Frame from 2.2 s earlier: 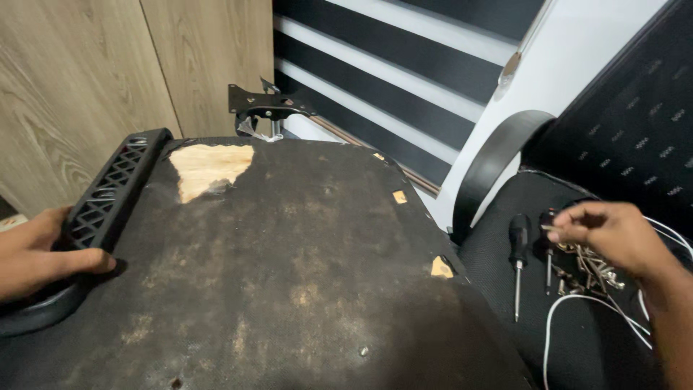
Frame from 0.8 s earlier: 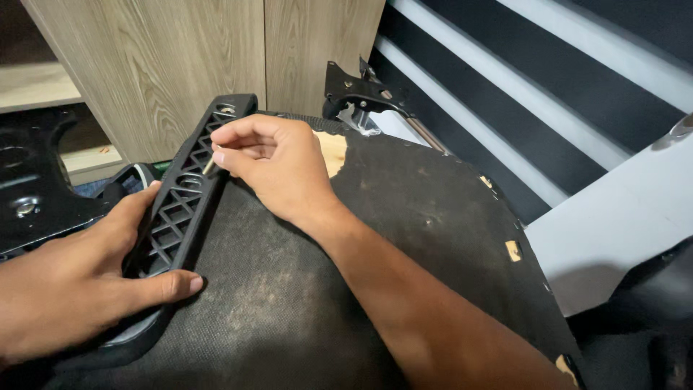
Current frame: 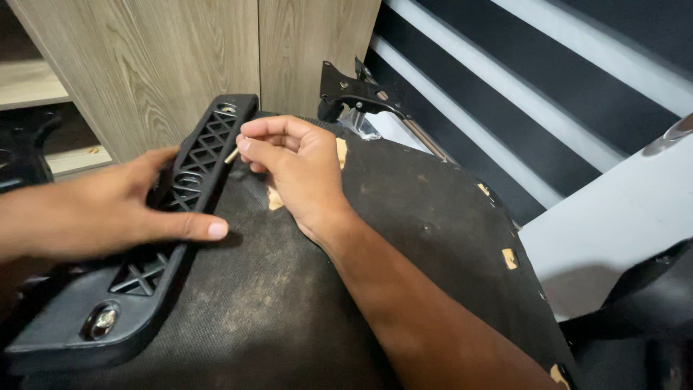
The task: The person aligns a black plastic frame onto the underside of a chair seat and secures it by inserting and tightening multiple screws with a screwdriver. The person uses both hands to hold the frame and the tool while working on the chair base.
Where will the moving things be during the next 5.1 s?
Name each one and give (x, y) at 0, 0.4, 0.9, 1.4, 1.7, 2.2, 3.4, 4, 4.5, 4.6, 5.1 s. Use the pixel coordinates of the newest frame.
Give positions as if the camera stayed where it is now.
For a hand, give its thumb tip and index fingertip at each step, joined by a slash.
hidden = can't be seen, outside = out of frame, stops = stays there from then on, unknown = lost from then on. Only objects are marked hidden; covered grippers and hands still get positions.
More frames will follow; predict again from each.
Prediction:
black plastic lattice armrest frame: (179, 204) (183, 199) (180, 198) (183, 198) (184, 199) (182, 197) (178, 193) (183, 187) (179, 192) stops
silver screw: (232, 156) (232, 160) (210, 170) (196, 177) (200, 180) (192, 178) (210, 158) (201, 165) stops
left hand: (220, 234)/(174, 168) (213, 228)/(189, 137) (217, 229)/(181, 136) (219, 230)/(196, 141) (222, 233)/(195, 138) (215, 229)/(203, 142) (212, 219)/(162, 151) (215, 210)/(186, 152) (220, 208)/(180, 151) (219, 206)/(180, 149) (215, 204)/(184, 153)
right hand: (241, 142)/(241, 131) (241, 144)/(239, 134) (219, 156)/(218, 146) (206, 169)/(204, 154) (203, 177)/(197, 161) (195, 180)/(191, 160) (217, 149)/(216, 135) (211, 156)/(207, 143) stops

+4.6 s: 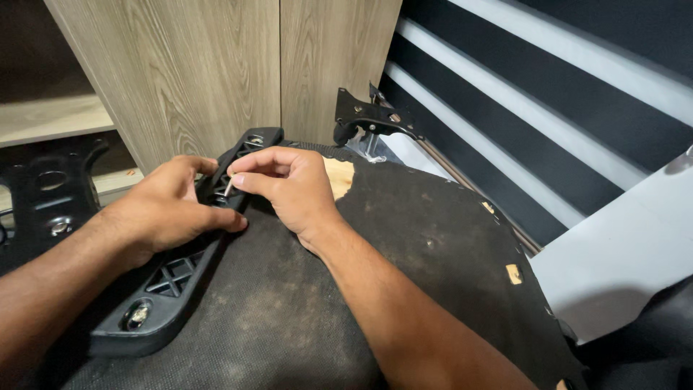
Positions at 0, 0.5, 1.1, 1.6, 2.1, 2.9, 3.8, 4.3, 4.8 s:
black plastic lattice armrest frame: (211, 209) (210, 211) (204, 222) (198, 224) stops
silver screw: (228, 186) (228, 186) (215, 198) (217, 196) (215, 194) (212, 191) stops
black-handled screwdriver: hidden hidden hidden hidden outside outside (452, 223) (236, 120) (205, 101)
left hand: (244, 223)/(211, 172) (240, 222)/(214, 177) (227, 218)/(213, 175) (219, 206)/(221, 191) (219, 199)/(222, 198) (201, 183)/(211, 185) (205, 199)/(220, 189) (210, 204)/(213, 189) (215, 205)/(220, 190)
right hand: (238, 178)/(234, 168) (239, 178)/(235, 168) (220, 197)/(217, 186) (235, 190)/(224, 175) (371, 191)/(366, 184) (635, 370)/(676, 346) (458, 156)/(520, 61) (264, 81)/outside (220, 74)/outside

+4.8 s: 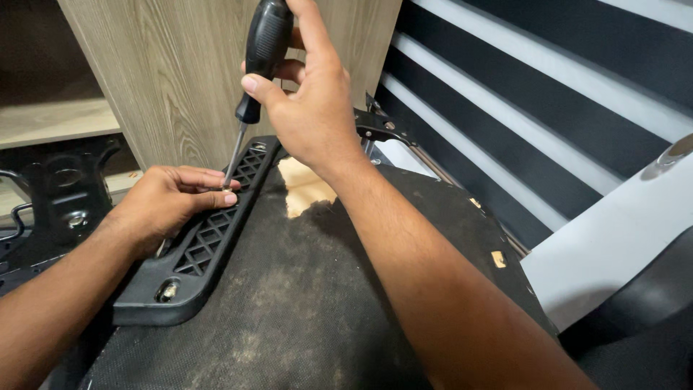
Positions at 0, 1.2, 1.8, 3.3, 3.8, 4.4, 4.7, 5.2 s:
black-handled screwdriver: (249, 106) (218, 93) (228, 95) (217, 100) (223, 99) stops
right hand: (247, 83)/outside (204, 59)/outside (220, 73)/outside (211, 81)/outside (211, 79)/outside (203, 72)/outside (209, 60)/outside (208, 55)/outside

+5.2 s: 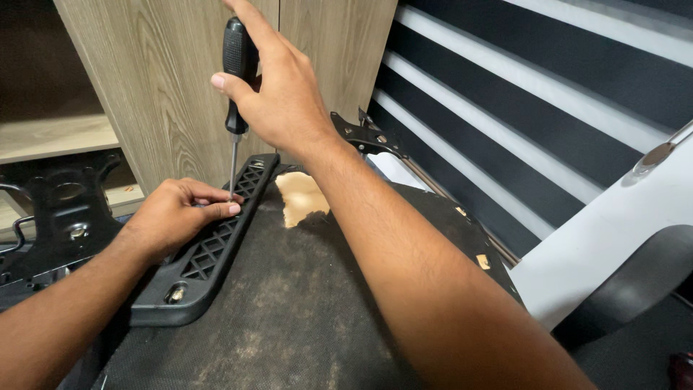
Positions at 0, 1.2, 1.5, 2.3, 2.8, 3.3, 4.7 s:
black-handled screwdriver: (236, 117) (234, 121) (233, 118) (233, 117) (247, 126) (249, 119) (237, 119)
left hand: (235, 210)/(238, 206) (231, 211)/(235, 205) (230, 210)/(235, 208) (230, 209)/(239, 205) (240, 216)/(243, 209) (223, 203)/(228, 200) (223, 205)/(238, 206)
right hand: (215, 79)/outside (206, 80)/outside (216, 75)/outside (219, 71)/outside (223, 80)/(240, 12) (237, 72)/(265, 17) (225, 76)/(234, 3)

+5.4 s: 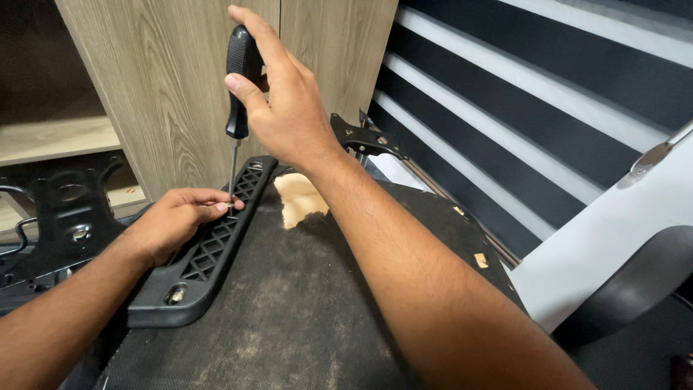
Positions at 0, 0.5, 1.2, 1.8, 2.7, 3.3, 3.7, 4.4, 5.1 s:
black-handled screwdriver: (237, 122) (231, 122) (231, 120) (236, 125) (265, 122) (332, 153) (332, 154) (316, 140) (254, 150)
left hand: (224, 207)/(240, 208) (223, 209)/(241, 205) (226, 209)/(239, 207) (226, 209)/(239, 208) (222, 202)/(230, 199) (223, 203)/(231, 200) (220, 202)/(233, 199) (215, 194)/(223, 194) (187, 169)/(198, 179)
right hand: (228, 80)/(235, 9) (208, 82)/(223, 8) (219, 82)/(222, 6) (210, 90)/(222, 8) (266, 85)/(305, 32) (352, 129)/(386, 110) (354, 127)/(387, 106) (334, 111)/(372, 81) (230, 123)/(276, 78)

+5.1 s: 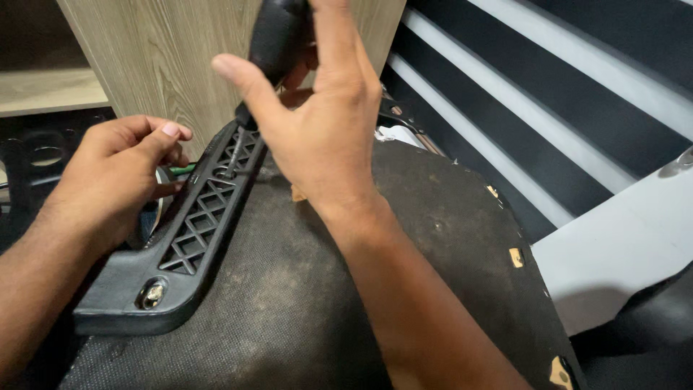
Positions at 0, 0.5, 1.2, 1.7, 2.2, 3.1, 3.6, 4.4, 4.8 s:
black plastic lattice armrest frame: (214, 197) (211, 200) (208, 201) (210, 203) (208, 201) (211, 203) (209, 199) (211, 198) (204, 188)
black-handled screwdriver: (251, 103) (207, 88) (245, 89) (134, 89) (248, 88) (250, 90) (338, 89) (339, 120) (573, 205)
left hand: (171, 128)/(186, 141) (209, 185)/(197, 192) (234, 214)/(189, 191) (236, 214)/(237, 193) (245, 232)/(182, 182) (241, 225)/(185, 183) (243, 215)/(182, 179) (242, 212)/(198, 167) (225, 210)/(184, 162)
right hand: (216, 60)/outside (160, 117)/outside (216, 31)/outside (107, 44)/(118, 28) outside outside outside (345, 10)/(361, 13) (618, 82)/(595, 123)

